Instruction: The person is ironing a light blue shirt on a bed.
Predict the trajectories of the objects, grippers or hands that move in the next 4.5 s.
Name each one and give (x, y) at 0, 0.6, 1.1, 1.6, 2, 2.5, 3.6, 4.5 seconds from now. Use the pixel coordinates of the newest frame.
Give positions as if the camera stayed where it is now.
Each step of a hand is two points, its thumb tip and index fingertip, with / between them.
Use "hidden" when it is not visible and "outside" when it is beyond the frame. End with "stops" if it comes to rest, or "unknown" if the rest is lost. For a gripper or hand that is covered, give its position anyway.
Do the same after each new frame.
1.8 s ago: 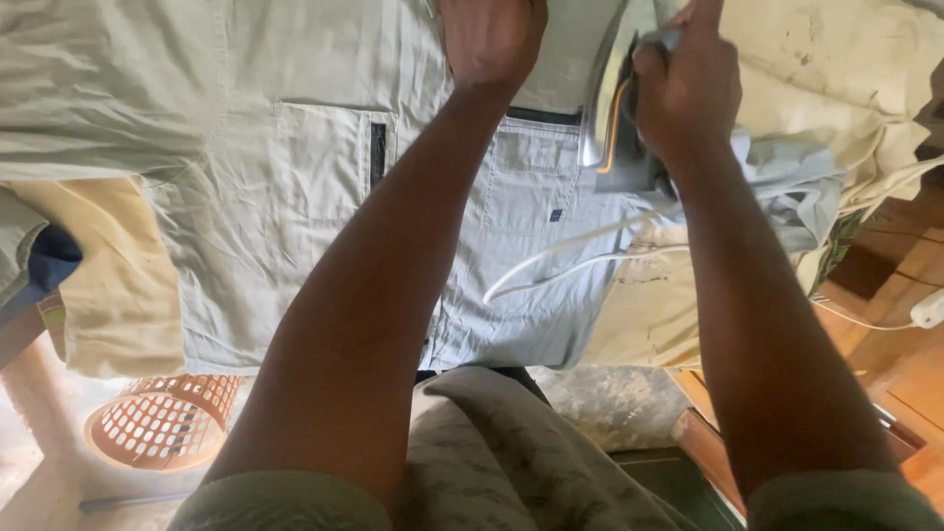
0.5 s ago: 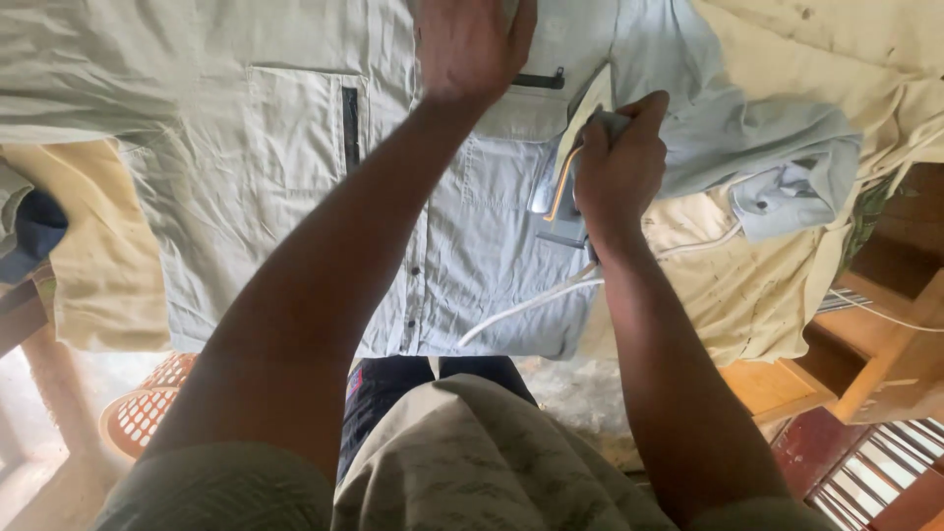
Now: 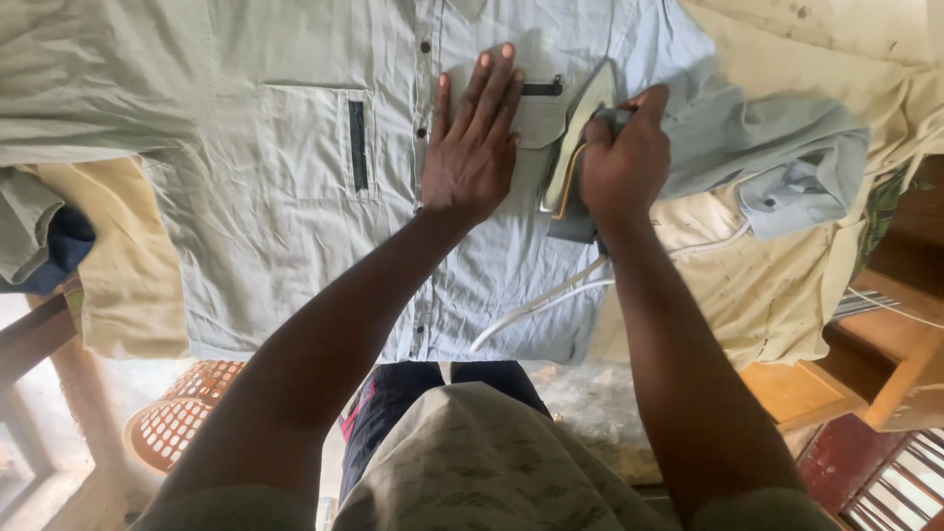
grey electric iron: (584, 155) (536, 265) (485, 222) (442, 295) (501, 278) (565, 296) (563, 244) (516, 364)
left hand: (513, 135)/(512, 66) (492, 158)/(514, 124) (406, 160)/(427, 150) (386, 189)/(399, 167) (473, 275)/(483, 252) (499, 296)/(523, 256) (482, 300)/(485, 280) (426, 368)/(415, 357)
right hand: (596, 121)/(630, 104) (534, 249)/(562, 240) (478, 216)/(504, 201) (437, 293)/(461, 280) (507, 265)/(531, 264) (576, 279)/(600, 280) (547, 245)/(574, 218) (505, 374)/(513, 356)

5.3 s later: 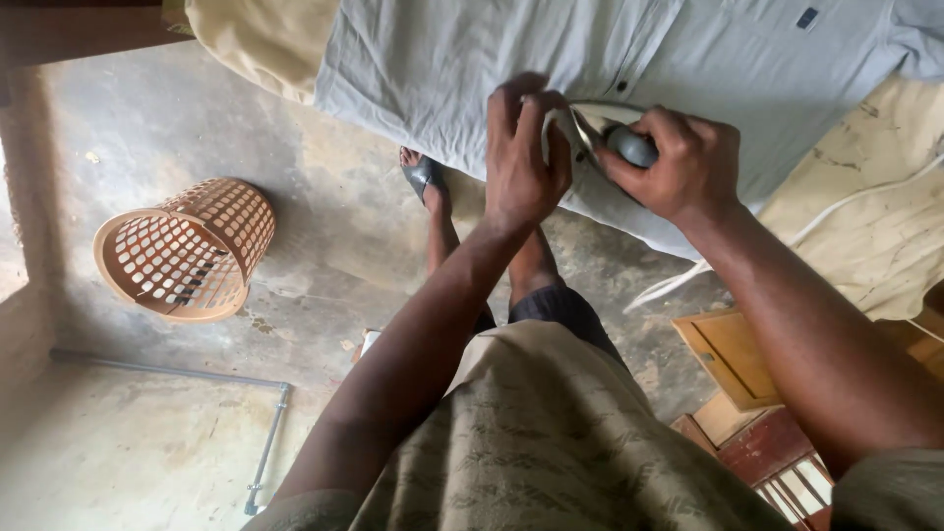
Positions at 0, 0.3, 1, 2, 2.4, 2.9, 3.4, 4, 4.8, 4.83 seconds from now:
grey electric iron: (627, 143) (632, 145) (661, 52) (665, 53) (680, 73) (751, 73) (761, 18) (735, 3) (697, 123) (698, 124)
left hand: (546, 127)/(553, 97) (529, 41)/outside (532, 73)/(541, 16) (521, 79)/(535, 21) (518, 82)/(530, 24) (520, 83)/(532, 23) (515, 89)/(528, 27) (513, 87)/(528, 28) (504, 91)/(522, 35) (505, 90)/(523, 34)
right hand: (604, 144)/(637, 136) (613, 136)/(650, 140) (661, 37)/(690, 52) (645, 50)/(678, 48) (661, 65)/(691, 66) (737, 50)/(774, 70) outside outside (691, 116)/(717, 142) (686, 114)/(715, 142)

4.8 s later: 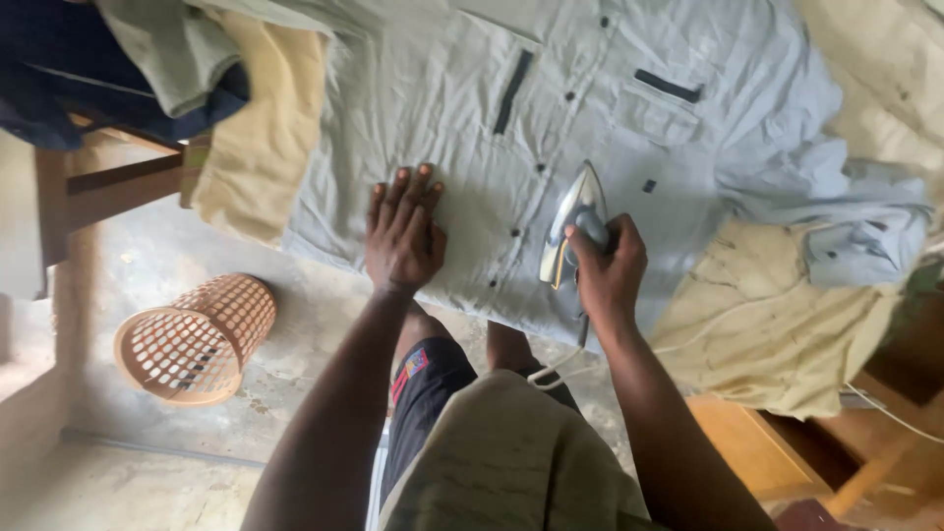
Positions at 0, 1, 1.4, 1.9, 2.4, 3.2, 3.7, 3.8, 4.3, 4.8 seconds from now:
grey electric iron: (578, 230) (360, 190) (365, 62) (325, 135) (322, 206) (453, 175) (423, 284) (427, 275) (433, 201) (470, 244)
left hand: (429, 216)/(436, 179) (303, 165)/(317, 158) (262, 165)/(274, 146) (254, 170)/(257, 145) (243, 196)/(257, 186) (368, 203)/(383, 160) (380, 202)/(389, 161) (379, 201)/(388, 161) (369, 198)/(383, 162) (369, 204)/(384, 166)
right hand: (567, 225)/(594, 242) (358, 161)/(379, 161) (368, 6)/outside (326, 104)/(345, 88) (319, 192)/(339, 178) (456, 160)/(483, 149) (426, 275)/(450, 267) (426, 266)/(451, 258) (427, 200)/(452, 188) (456, 251)/(474, 232)

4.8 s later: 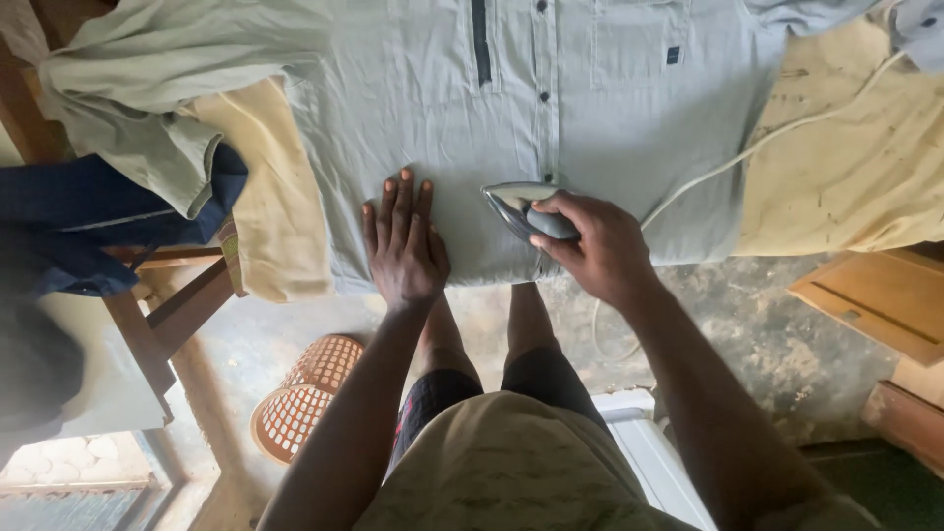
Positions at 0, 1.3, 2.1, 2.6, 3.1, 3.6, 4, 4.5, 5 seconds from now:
grey electric iron: (546, 217) (556, 199) (559, 133) (604, 172) (594, 148) (651, 194) (722, 207) (763, 109) (758, 194)
left hand: (426, 223)/(423, 179) (416, 230)/(418, 179) (418, 227)/(418, 182) (419, 224)/(416, 181) (518, 193)/(534, 148) (538, 182)/(536, 130) (600, 180)/(628, 135) (650, 174)/(671, 125) (653, 167)/(671, 122)
right hand: (534, 231)/(544, 203) (524, 222)/(556, 218) (517, 142)/(551, 135) (581, 167)/(615, 171) (586, 132)/(623, 124) (648, 178)/(678, 167) (715, 188)/(752, 180) (751, 87)/(800, 68) (722, 192)/(746, 185)

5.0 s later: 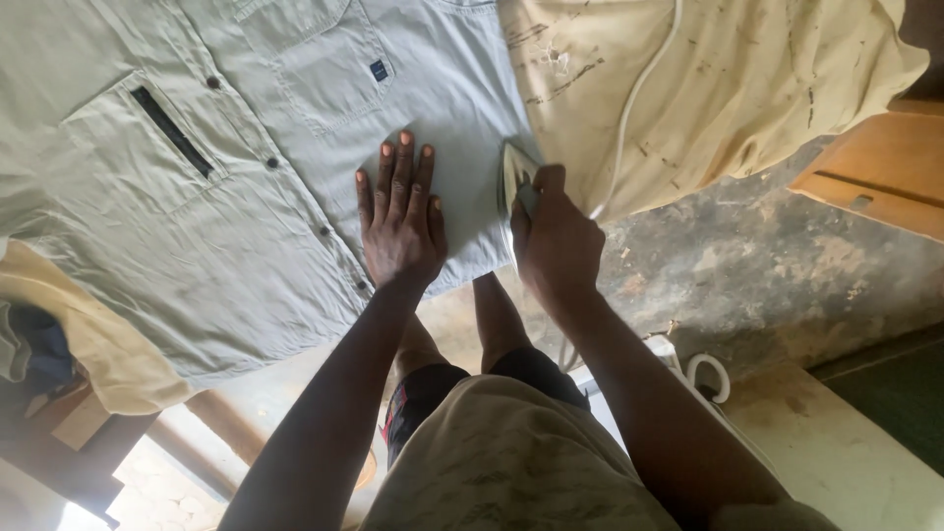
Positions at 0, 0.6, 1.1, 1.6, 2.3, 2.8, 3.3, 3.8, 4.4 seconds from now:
grey electric iron: (528, 207) (584, 93) (609, 70) (581, 64) stops
light blue shirt: (273, 162) (273, 162) (273, 162) (273, 162) (273, 162) (273, 162) (259, 150) (235, 133) (189, 144)
left hand: (431, 199)/(426, 147) (434, 202)/(429, 149) (439, 207)/(434, 153) (426, 219)/(418, 172) (313, 318)/(267, 283) (223, 317)/(195, 299) (122, 280)/(51, 298) (65, 289)/(87, 290) outside
right hand: (518, 199)/(541, 183) (566, 128)/(616, 109) (577, 125)/(626, 115) (445, 230)/(450, 224) (407, 251)/(420, 243) (473, 189)/(514, 160) (478, 113)/(513, 133) (483, 74)/(491, 74) (497, 109)/(499, 104)

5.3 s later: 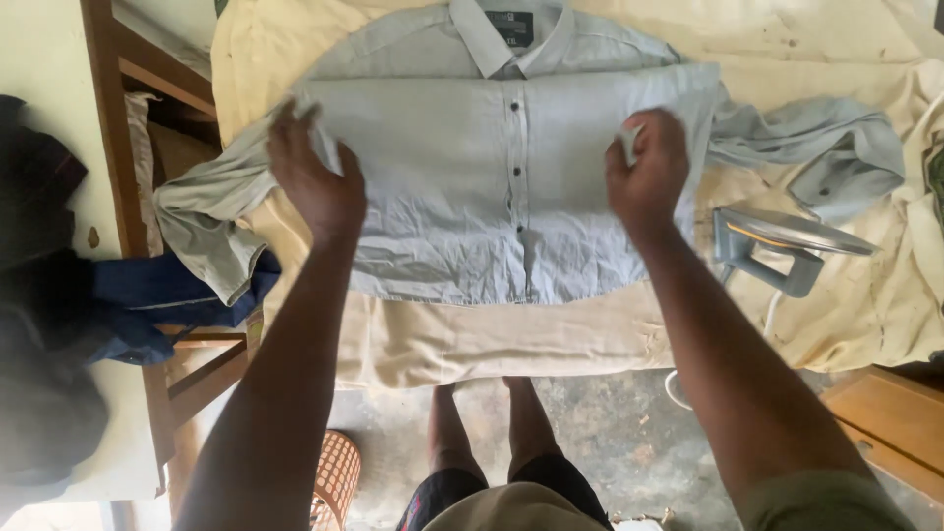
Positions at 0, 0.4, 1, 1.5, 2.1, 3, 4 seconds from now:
grey electric iron: (779, 246) (779, 246) (779, 246) (779, 246) (779, 246) (779, 246) (559, 269)
left hand: (338, 145)/(311, 115) (498, 259)/(501, 244) (503, 249)/(510, 233) (514, 275)/(516, 261) (511, 274)/(515, 260) (557, 290)/(542, 247) (535, 186)/(535, 152)
right hand: (616, 140)/(631, 125) (517, 263)/(534, 255) (524, 302)/(531, 277) (532, 294)/(538, 289) (531, 303)/(529, 290) (660, 302)/(665, 301) (559, 248)/(577, 262)

